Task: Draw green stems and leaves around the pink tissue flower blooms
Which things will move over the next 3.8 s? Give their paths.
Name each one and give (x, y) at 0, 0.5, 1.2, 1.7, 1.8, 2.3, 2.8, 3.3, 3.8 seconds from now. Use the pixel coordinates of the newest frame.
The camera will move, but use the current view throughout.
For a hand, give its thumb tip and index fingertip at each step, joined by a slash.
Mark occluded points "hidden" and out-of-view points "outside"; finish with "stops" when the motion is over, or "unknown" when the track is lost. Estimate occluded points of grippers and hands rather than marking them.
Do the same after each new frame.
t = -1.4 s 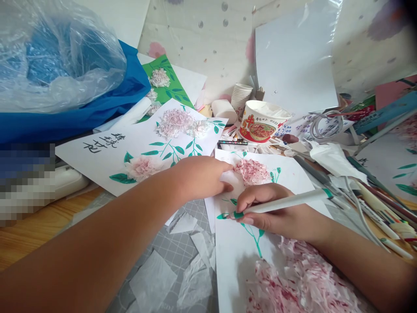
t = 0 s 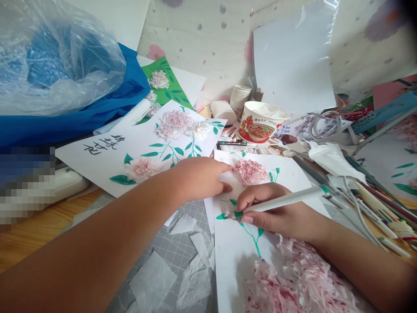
white marker with green tip: (281, 201) (282, 200) (282, 200) (284, 199) (283, 197) (285, 200) (293, 180) (272, 183) (271, 183)
left hand: (231, 188)/(232, 170) (231, 188)/(233, 170) (231, 188)/(233, 170) (230, 188)/(233, 170) (230, 188)/(233, 170) (230, 188)/(232, 172) (227, 187)/(229, 176) (221, 178)/(231, 170) (225, 181)/(230, 170)
right hand: (241, 219)/(239, 216) (240, 216)/(240, 213) (241, 216)/(241, 214) (242, 214)/(244, 213) (242, 214)/(245, 213) (244, 213)/(247, 213) (254, 191)/(256, 192) (235, 195)/(240, 199) (234, 195)/(239, 199)

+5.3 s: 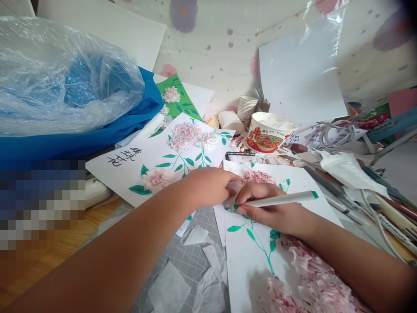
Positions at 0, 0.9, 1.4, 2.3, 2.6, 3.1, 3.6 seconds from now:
left hand: (233, 192)/(242, 180) (234, 193)/(241, 182) (232, 191)/(241, 182) (231, 192)/(236, 187) (232, 194)/(237, 187) (233, 194)/(239, 184) (236, 197)/(240, 180)
right hand: (240, 210)/(242, 212) (240, 206)/(241, 207) (240, 208)/(243, 209) (244, 208)/(246, 209) (246, 208)/(244, 212) stops

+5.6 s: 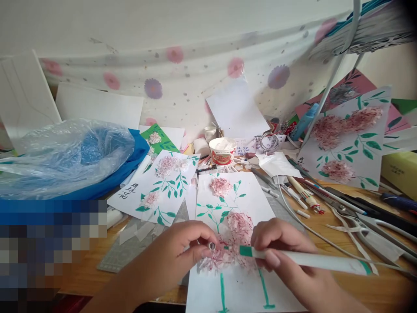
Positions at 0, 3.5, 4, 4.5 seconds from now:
white marker with green tip: (305, 260) (263, 192) stops

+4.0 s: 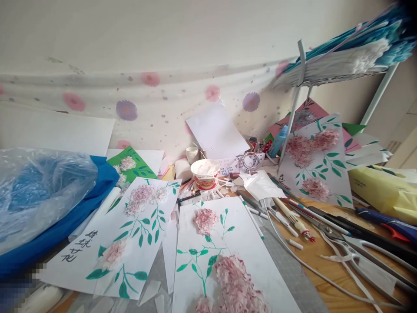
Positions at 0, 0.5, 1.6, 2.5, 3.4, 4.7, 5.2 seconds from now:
white brush pen with black tip: hidden hidden hidden (205, 209) (228, 231) stops

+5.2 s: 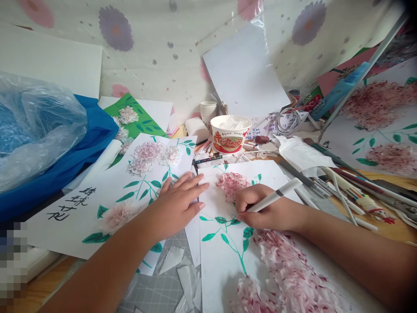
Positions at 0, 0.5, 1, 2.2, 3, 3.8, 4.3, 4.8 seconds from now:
white brush pen with black tip: (272, 198) (273, 197) (270, 197) (266, 211) (259, 211) (261, 210) (264, 211) (267, 200)
right hand: (239, 218)/(252, 220) (240, 218)/(251, 220) (238, 219)/(248, 221) (236, 239)/(242, 236) (230, 235)/(236, 234) (233, 230)/(241, 231) (234, 237)/(241, 237) (239, 217)/(253, 221)

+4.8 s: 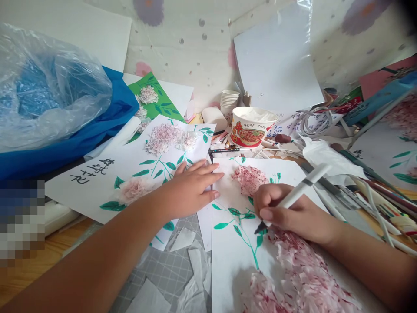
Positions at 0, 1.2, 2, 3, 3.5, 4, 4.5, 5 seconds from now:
white brush pen with black tip: (293, 197) (299, 199) (294, 200) (295, 198) (262, 201) (257, 207) (253, 207) (257, 202)
right hand: (258, 209)/(272, 216) (261, 221)/(284, 225) (260, 219)/(277, 222) (260, 216)/(258, 213) (231, 217)/(239, 218) (224, 230)/(231, 227) (223, 229)/(227, 227) (229, 221)/(237, 225)

